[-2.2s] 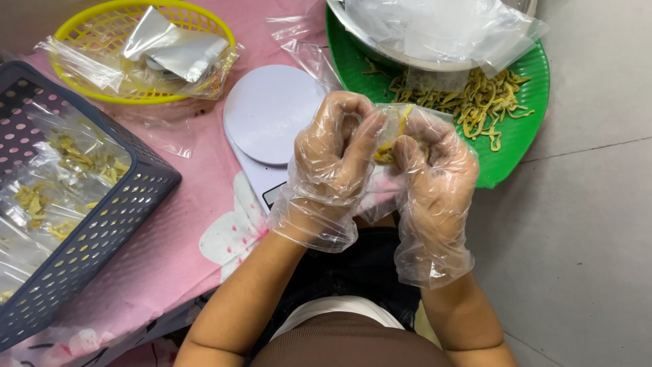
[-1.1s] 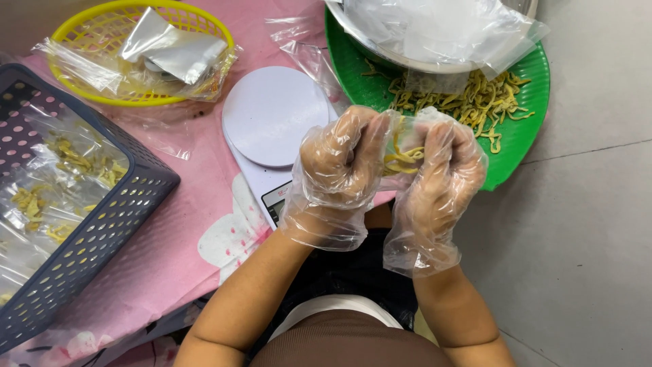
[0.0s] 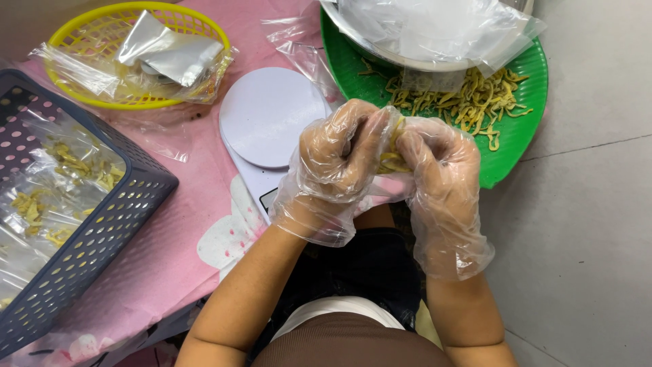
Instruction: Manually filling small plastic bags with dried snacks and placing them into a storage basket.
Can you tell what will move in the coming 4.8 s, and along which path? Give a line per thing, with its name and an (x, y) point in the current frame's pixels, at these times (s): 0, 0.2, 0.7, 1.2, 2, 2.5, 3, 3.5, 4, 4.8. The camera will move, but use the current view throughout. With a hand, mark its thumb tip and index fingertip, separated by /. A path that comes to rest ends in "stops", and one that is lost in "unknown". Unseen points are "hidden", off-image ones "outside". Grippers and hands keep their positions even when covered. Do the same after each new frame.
small clear plastic bag of dried snacks: (394, 153) (395, 153) (403, 142) (400, 143) (400, 138) (400, 139) (394, 143) (392, 154) (395, 155) (409, 124)
left hand: (381, 118)/(381, 133) (383, 115)/(378, 134) (402, 140)/(388, 134) (390, 141)/(386, 138) (384, 141)/(382, 135) (385, 146)/(383, 153) (379, 138)/(378, 137) (380, 147)/(378, 156) (382, 150)/(382, 163) (372, 156)/(363, 147)
right hand: (403, 135)/(389, 140) (392, 160)/(379, 147) (401, 132)/(412, 127) (406, 137)/(404, 127) (402, 136)/(401, 124) (400, 131)/(401, 125) (396, 138)/(399, 131) (390, 136)/(388, 127) (399, 124)/(404, 131) (416, 113)/(425, 108)

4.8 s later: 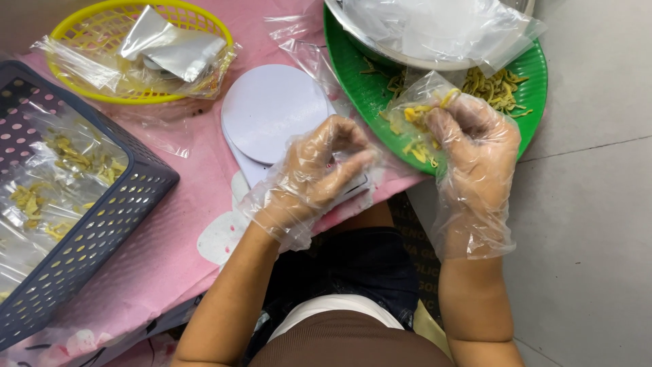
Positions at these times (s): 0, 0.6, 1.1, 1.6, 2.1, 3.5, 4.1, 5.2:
small clear plastic bag of dried snacks: (413, 122) (426, 118) (438, 111) (435, 113) (439, 109) (441, 107) (426, 117) (412, 123)
left hand: (376, 154)/(367, 145) (347, 167)/(345, 173) (373, 162)/(368, 152) (345, 151)/(335, 163) (327, 134)/(321, 137) (350, 135)/(336, 84) (330, 135)/(321, 149) (402, 124)/(406, 117)
right hand: (420, 112)/(428, 107) (461, 91)/(476, 133) (471, 87)/(470, 87) (491, 85)/(490, 96) (478, 93)/(476, 115) (481, 93)/(483, 110) (477, 94)/(478, 83) (407, 128)/(406, 122)

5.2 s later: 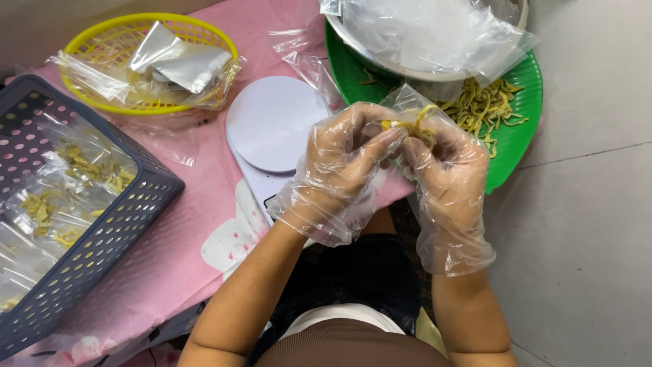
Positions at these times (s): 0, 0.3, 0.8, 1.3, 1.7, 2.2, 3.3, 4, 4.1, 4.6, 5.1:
small clear plastic bag of dried snacks: (406, 131) (403, 145) (401, 148) (403, 148) (399, 152) (390, 155) (391, 168) (396, 153) (398, 153) (387, 151) (403, 117)
left hand: (397, 132)/(400, 125) (399, 137)/(392, 137) (394, 141)/(385, 141) (398, 146)/(387, 145) (399, 149)/(386, 150) (382, 129)/(378, 144) (390, 151)/(385, 144) (383, 123)/(384, 128) (386, 126)/(385, 131) (373, 125)/(372, 131) (353, 137)/(360, 140)
right hand: (402, 135)/(401, 129) (409, 134)/(414, 134) (420, 149)/(419, 150) (405, 142)/(404, 141) (428, 124)/(413, 133) (401, 156)/(387, 140) (403, 143)/(399, 136) (404, 159)/(397, 139) (415, 149)/(397, 133) (412, 148)/(395, 141) (421, 123)/(433, 110)

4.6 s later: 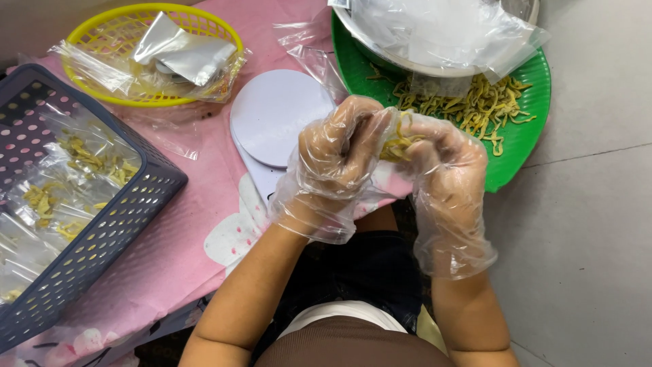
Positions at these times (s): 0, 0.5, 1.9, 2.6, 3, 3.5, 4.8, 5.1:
small clear plastic bag of dried snacks: (397, 147) (413, 113) (386, 158) (386, 145) (390, 142) (383, 149) (409, 151) (404, 157)
left hand: (384, 119)/(382, 126) (363, 131)/(369, 135) (377, 181)/(408, 141) (358, 136)/(389, 125) (383, 145)/(386, 111) (383, 150)/(384, 116) (400, 170)/(407, 134) (392, 169)/(400, 138)
right hand: (423, 144)/(404, 137) (432, 119)/(444, 106) (387, 168)/(384, 168) (397, 162)/(404, 157) (394, 159)/(409, 146) (405, 148)/(401, 134) (406, 161)/(390, 151) (408, 165)/(391, 156)

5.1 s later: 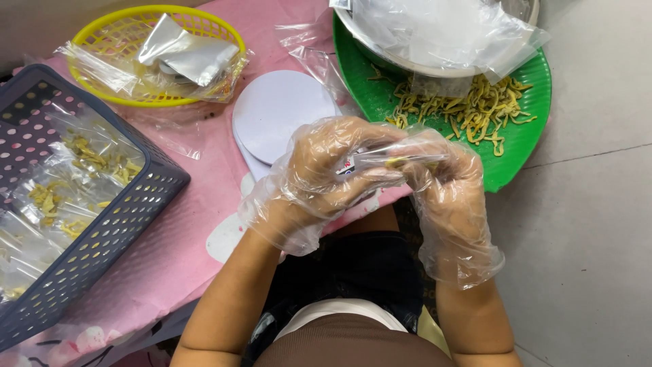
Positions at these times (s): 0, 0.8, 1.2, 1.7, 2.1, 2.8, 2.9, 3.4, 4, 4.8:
small clear plastic bag of dried snacks: (402, 158) (404, 149) (402, 144) (394, 130) (411, 119) (377, 164) (374, 164) (381, 154) (352, 145) (213, 165)
left hand: (390, 169)/(398, 138) (400, 168)/(390, 141) (390, 158)/(380, 143) (379, 155)/(367, 138) (359, 140)/(354, 137) (339, 109)/(375, 124) (350, 122)/(373, 125) (351, 139)/(367, 140) (325, 152)/(324, 144) (127, 158)/(130, 151)
right hand: (407, 166)/(390, 157) (407, 159)/(404, 148) (411, 159)/(414, 104) (405, 133)/(404, 126) (418, 126)/(424, 117) (379, 167)/(381, 154) (379, 168)/(379, 159) (385, 156)/(381, 137) (341, 140)/(346, 139) (155, 177)/(181, 172)

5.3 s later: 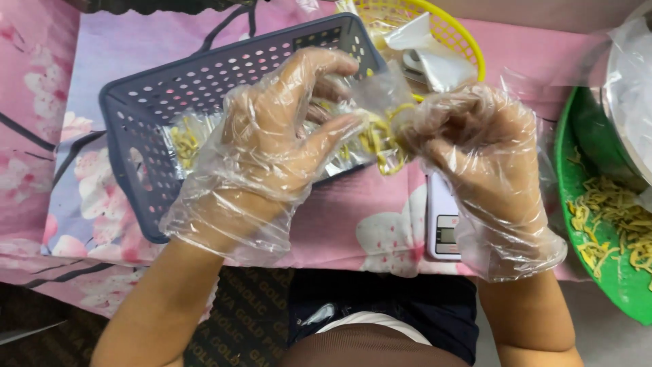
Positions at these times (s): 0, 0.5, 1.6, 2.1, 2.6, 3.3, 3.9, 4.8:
small clear plastic bag of dried snacks: (381, 122) (323, 138) (326, 150) (357, 148) stops
empty clear plastic bag: hidden hidden hidden hidden (440, 41) (467, 59) (502, 37) (578, 23)
left hand: (363, 120)/(352, 72) (292, 144)/(293, 130) (318, 178)/(307, 160) (356, 108)/(345, 135) (428, 88)/(408, 72) (436, 67)/(429, 49) (449, 60)/(457, 23) outside/(493, 18)
right hand: (415, 143)/(430, 131) (345, 127)/(325, 115) (360, 138)/(333, 143) (380, 142)/(371, 115) (442, 97)/(455, 75) (449, 76)/(471, 71) (554, 21)/(554, 39) outside

